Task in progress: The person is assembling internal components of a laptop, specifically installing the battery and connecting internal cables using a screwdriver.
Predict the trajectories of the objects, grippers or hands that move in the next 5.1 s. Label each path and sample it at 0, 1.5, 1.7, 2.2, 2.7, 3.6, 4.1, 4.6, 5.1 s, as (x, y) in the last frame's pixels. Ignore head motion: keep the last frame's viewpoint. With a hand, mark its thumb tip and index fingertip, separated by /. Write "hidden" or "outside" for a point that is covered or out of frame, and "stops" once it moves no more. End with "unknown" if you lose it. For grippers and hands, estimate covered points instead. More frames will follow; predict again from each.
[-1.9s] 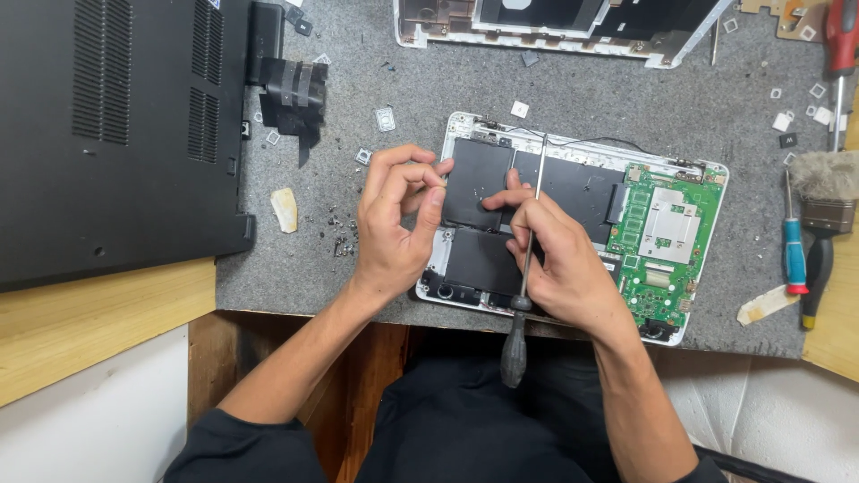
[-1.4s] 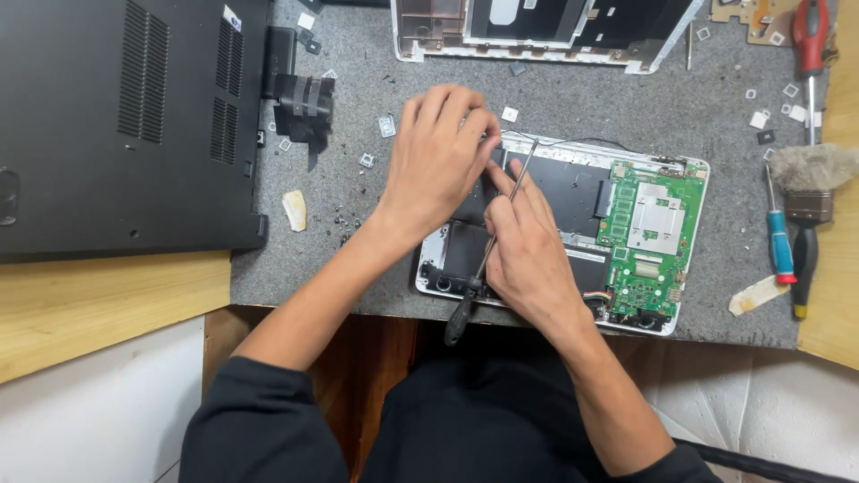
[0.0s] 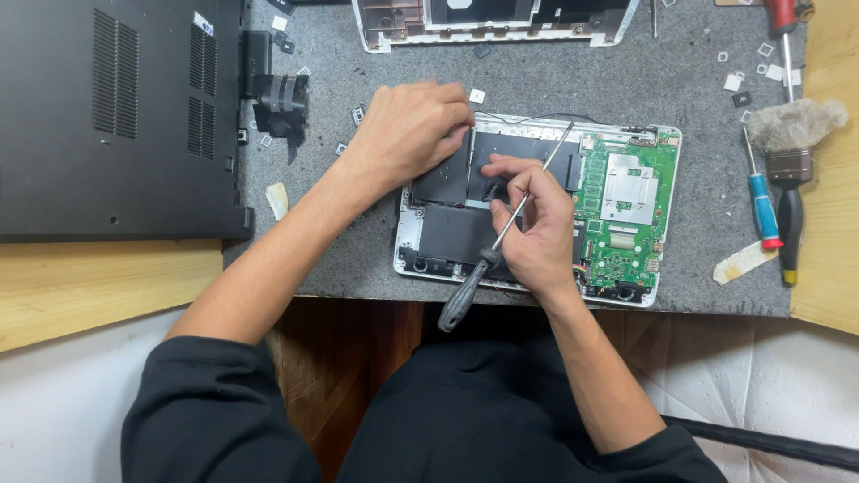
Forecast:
long screwdriver with dark grey handle: (493, 251) (497, 252) (497, 252) (499, 252) (499, 255) (499, 254) (593, 280) (770, 236) (516, 111)
left hand: (467, 126)/(460, 123) (457, 120)/(457, 122) (456, 124)/(461, 124) (457, 118)/(454, 119) (448, 107)/(446, 113) (456, 113)/(460, 109) (473, 117)/(463, 124) (466, 122)/(460, 129) (467, 105)/(461, 107)
right hand: (496, 204)/(515, 209) (495, 204)/(520, 210) (496, 203)/(520, 210) (495, 205)/(520, 210) (495, 206)/(519, 211) (496, 207)/(521, 213) (568, 197)/(545, 196) (768, 122)/(698, 106) (508, 47)/(497, 70)

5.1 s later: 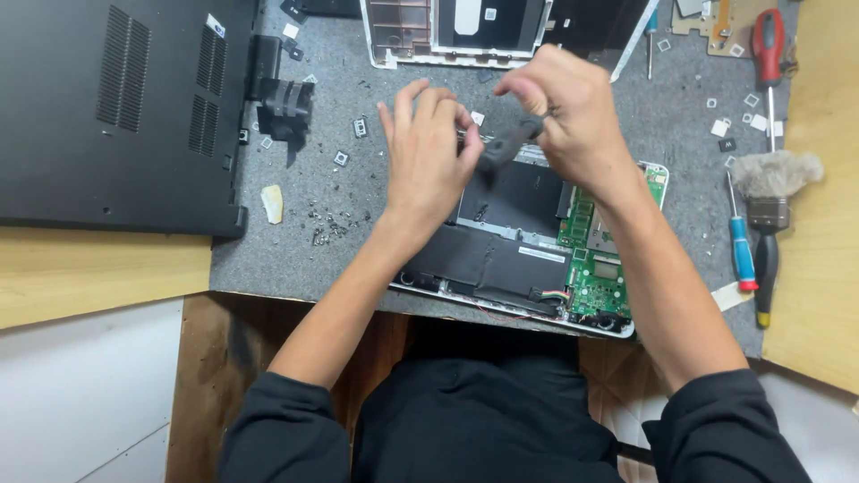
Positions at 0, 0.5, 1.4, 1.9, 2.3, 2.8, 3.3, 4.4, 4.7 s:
long screwdriver with dark grey handle: (517, 138) (486, 32) (479, 75) (459, 102) (457, 113) (463, 109) (458, 109) stops
left hand: (470, 126)/(464, 128) (459, 107)/(452, 106) (457, 120)/(438, 98) (432, 123)/(429, 107) (433, 126)/(418, 107) (428, 125)/(416, 116) (421, 124)/(409, 119) (390, 121)/(392, 120) (390, 123)/(388, 119)
right hand: (514, 78)/(502, 97) (458, 106)/(464, 98) (471, 133)/(478, 135) (468, 137)/(469, 133) (472, 141)/(467, 139) (484, 140)/(475, 137) (475, 141)/(485, 139) (477, 138)/(475, 136) (475, 139)/(472, 138)

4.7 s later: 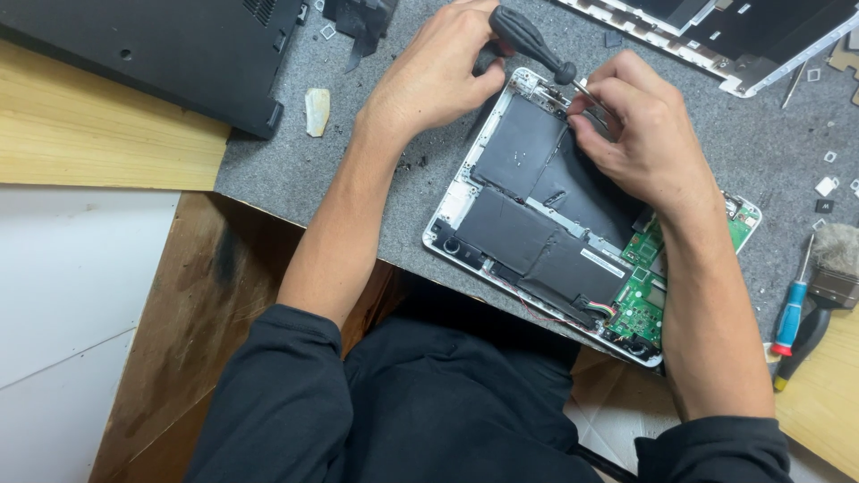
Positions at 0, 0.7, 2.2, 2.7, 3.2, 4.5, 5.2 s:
long screwdriver with dark grey handle: (568, 75) (572, 78) hidden hidden (622, 97) (667, 70) (665, 66)
left hand: (492, 61)/(494, 56) (514, 67)/(529, 72) (613, 104)/(607, 102) (614, 105)/(607, 104) (611, 108)/(619, 98) (598, 102)/(627, 74) (586, 101)/(621, 88)

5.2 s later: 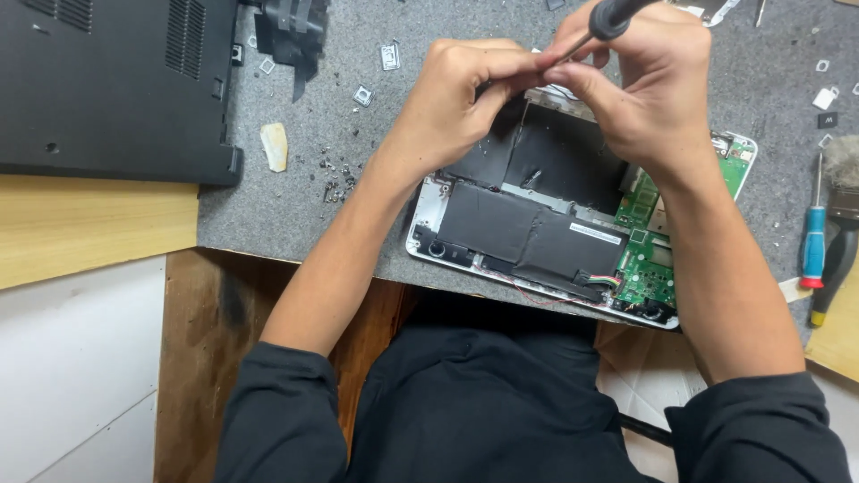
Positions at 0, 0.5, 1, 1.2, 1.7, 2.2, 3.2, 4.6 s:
long screwdriver with dark grey handle: (603, 26) (612, 7) (568, 17) (567, 8) outside (591, 4) outside (675, 13)
left hand: (534, 79)/(565, 58) (552, 70)/(568, 52) (541, 71)/(546, 69) (542, 70)/(554, 73) (547, 72)/(548, 73) (529, 74)/(538, 92) (385, 147)/(403, 114) (499, 280)/(540, 253)
right hand: (544, 64)/(543, 62) (548, 54)/(551, 64) (543, 52)/(549, 64) (547, 49)/(557, 64) (547, 58)/(571, 60) (536, 67)/(556, 72) outside outside

